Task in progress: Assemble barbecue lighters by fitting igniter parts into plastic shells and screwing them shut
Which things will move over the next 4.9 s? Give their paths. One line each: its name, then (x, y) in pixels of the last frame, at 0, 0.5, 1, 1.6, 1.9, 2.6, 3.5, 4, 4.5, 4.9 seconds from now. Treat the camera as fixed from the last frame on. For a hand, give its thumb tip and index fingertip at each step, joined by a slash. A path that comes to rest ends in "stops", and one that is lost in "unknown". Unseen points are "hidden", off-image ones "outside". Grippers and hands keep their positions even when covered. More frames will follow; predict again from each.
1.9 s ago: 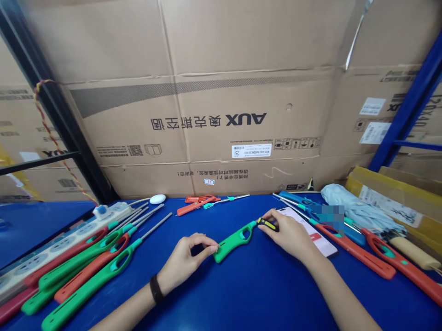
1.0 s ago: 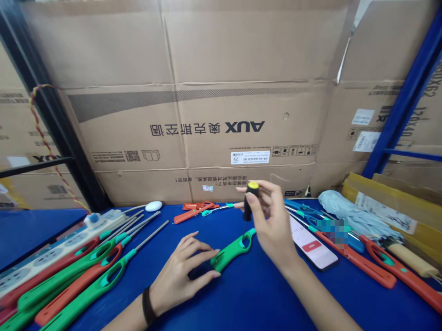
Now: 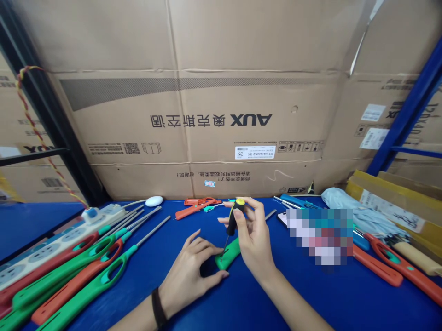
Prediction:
green barbecue lighter: (235, 248) (231, 252) (227, 257) (225, 259) (226, 259) (225, 259) (228, 258) stops
black and yellow screwdriver: (233, 222) (228, 225) (230, 224) (222, 226) (225, 228) (224, 227) (229, 233) (226, 233) (221, 232) (225, 235)
left hand: (227, 273)/(227, 254) (227, 274)/(227, 255) (227, 273)/(227, 257) (225, 271)/(227, 256) (225, 271)/(228, 255) (224, 271)/(227, 256) (226, 274)/(227, 255) (226, 264)/(225, 252) (220, 255)/(226, 258) (226, 258)/(229, 258)
right hand: (236, 210)/(238, 202) (228, 214)/(231, 206) (224, 216)/(222, 211) (217, 220)/(218, 215) (218, 222)/(221, 214) (218, 220)/(215, 216) (219, 224)/(224, 218) (234, 214)/(217, 213) (228, 212)/(214, 213) (229, 214)/(219, 216)

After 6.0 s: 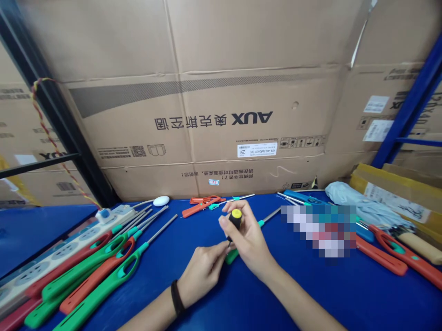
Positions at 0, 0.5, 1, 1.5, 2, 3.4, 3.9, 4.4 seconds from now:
black and yellow screwdriver: (233, 226) (227, 228) (222, 230) (220, 226) (218, 231) (225, 229) stops
right hand: (224, 215)/(227, 212) (228, 207)/(216, 217) (223, 208)/(213, 219) (212, 211)/(214, 212) (215, 210)/(211, 219) (224, 207)/(217, 215) (222, 212)/(222, 212) (225, 213)/(223, 215)

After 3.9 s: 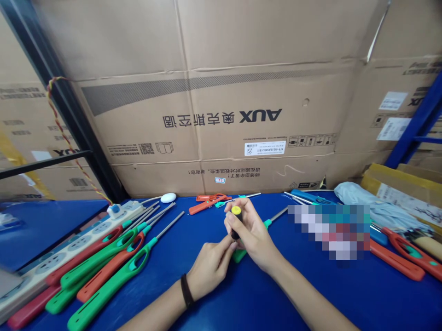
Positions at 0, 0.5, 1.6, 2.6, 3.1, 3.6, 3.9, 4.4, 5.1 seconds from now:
green barbecue lighter: (240, 254) (240, 254) (240, 255) (204, 264) (175, 263) (163, 265) (153, 267) stops
black and yellow screwdriver: (235, 227) (237, 228) (248, 240) (296, 243) (273, 245) (279, 240) (279, 237) (279, 240) (275, 239)
red lighter shell half: (200, 207) (200, 207) (200, 207) (200, 207) (200, 207) (200, 207) (214, 202) (226, 205) (224, 246)
red lighter shell half: (209, 198) (209, 198) (209, 198) (209, 198) (209, 198) (209, 198) (212, 196) (226, 200) (232, 232)
metal lighter nozzle with igniter wires: (243, 197) (243, 197) (243, 197) (243, 197) (243, 197) (243, 197) (243, 197) (253, 200) (266, 221)
green plastic trigger: (220, 204) (220, 204) (220, 204) (220, 204) (220, 204) (220, 204) (223, 211) (229, 225) (239, 249)
left hand: (234, 245)/(236, 255) (234, 246)/(235, 257) (245, 265)/(242, 254) (182, 302)/(194, 283) (145, 295)/(164, 276) unknown
right hand: (233, 211)/(232, 211) (236, 212)/(233, 214) (234, 229)/(255, 229) (289, 199)/(297, 226) (272, 224)/(283, 238) (282, 220)/(293, 231) (282, 219)/(293, 231) (270, 241)/(276, 242) (272, 236)/(260, 230)

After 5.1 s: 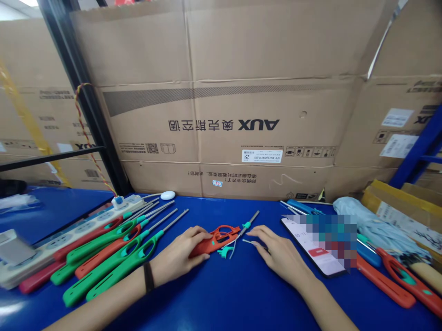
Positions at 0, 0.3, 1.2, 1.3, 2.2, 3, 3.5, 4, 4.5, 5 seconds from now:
black and yellow screwdriver: (261, 246) (256, 248) (260, 252) (260, 251) (253, 253) (254, 257) (255, 257) (260, 257) (245, 249) (240, 246)
red lighter shell half: (211, 246) (212, 246) (218, 244) (220, 245) (212, 246) (212, 246) (212, 246) (215, 244) (210, 245) (207, 240)
red lighter shell half: (221, 234) (219, 235) (208, 221) (203, 223) stops
metal lighter nozzle with igniter wires: (247, 225) (248, 226) (265, 240) (268, 240) (267, 242) (267, 242) (267, 242) (267, 242) (262, 237) (257, 238)
green plastic trigger: (224, 251) (225, 252) (232, 266) (233, 267) (248, 294) stops
clear gas cartridge: hidden hidden (194, 270) (194, 270) (194, 270) (194, 270) (194, 270) (194, 270) (194, 270) (188, 254)
left hand: (209, 255)/(215, 238) (208, 254)/(215, 243) (221, 253)/(221, 245) (226, 272)/(228, 251) (178, 216)/(178, 216) (188, 210)/(182, 212) (182, 233)/(179, 236) (212, 260)/(209, 255) (197, 279)/(196, 265) (192, 259)/(198, 255)
right hand: (258, 242)/(248, 235) (253, 246)/(240, 230) (248, 250)/(246, 253) (249, 247)/(245, 252) (253, 251)/(240, 243) (252, 252)/(238, 251) (251, 253)/(240, 254) (254, 254)/(245, 256) (242, 247)/(236, 248) (238, 251)/(230, 248)

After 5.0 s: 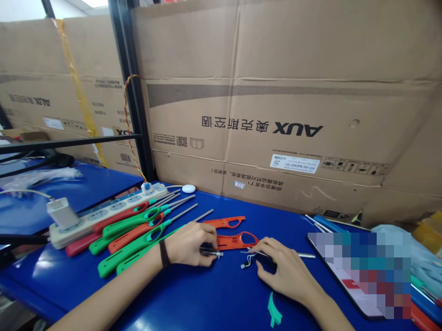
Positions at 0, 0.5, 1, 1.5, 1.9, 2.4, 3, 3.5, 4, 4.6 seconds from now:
black and yellow screwdriver: (262, 256) (267, 265) (263, 262) (263, 261) (262, 261) (261, 262) (263, 264) (263, 266) (262, 268) (267, 256)
metal lighter nozzle with igniter wires: (294, 254) (299, 261) (293, 262) (293, 261) (291, 260) (290, 260) (290, 262) (288, 262) (288, 262) (272, 260)
clear gas cartridge: (211, 253) (209, 252) (226, 251) (227, 252) (228, 253) (228, 254) (231, 256) (231, 258) (230, 259) (225, 242)
left hand: (212, 257)/(217, 254) (206, 257)/(210, 251) (227, 258)/(234, 252) (228, 257)/(237, 251) (229, 261)/(236, 253) (230, 260)/(238, 253) (231, 263)/(238, 255) (232, 264)/(239, 257) (231, 264)/(239, 258) (226, 248)/(234, 243)
right hand: (259, 260)/(251, 255) (250, 267)/(253, 265) (251, 257)/(250, 261) (251, 255)/(250, 261) (250, 255)/(249, 260) (250, 257)/(248, 260) (251, 258)/(248, 261) (252, 260)/(249, 264) (252, 262)/(249, 267) (251, 252)/(248, 241)

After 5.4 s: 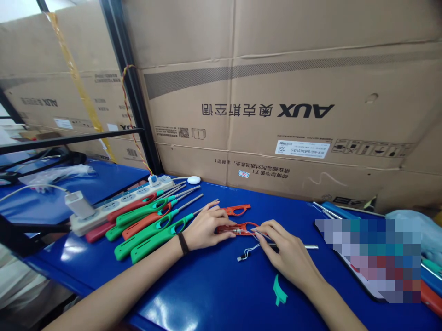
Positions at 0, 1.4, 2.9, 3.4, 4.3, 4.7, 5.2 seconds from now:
black and yellow screwdriver: (272, 244) (279, 252) (288, 241) (287, 253) (285, 247) (283, 252) (295, 256)
red lighter shell half: (238, 230) (242, 242) (237, 245) stops
metal lighter nozzle with igniter wires: (280, 246) (282, 254) (284, 253) (283, 253) (280, 253) (278, 257) (278, 260)
green plastic trigger: (279, 292) (279, 292) (279, 292) (267, 263) (266, 256) (268, 267) (281, 281)
clear gas cartridge: (231, 231) (226, 243) (230, 249) (230, 249) (229, 249) (228, 247) (226, 244)
left hand: (235, 235)/(238, 227) (234, 246)/(239, 246) (241, 243)/(242, 240) (243, 245)/(243, 242) (236, 228)/(233, 236) (239, 233)/(231, 236) (237, 233)/(231, 234)
right hand: (261, 235)/(254, 233) (265, 267)/(261, 260) (272, 259)/(271, 249) (269, 270)/(268, 259) (269, 264)/(271, 257) (270, 276)/(271, 266) (282, 283)/(281, 263)

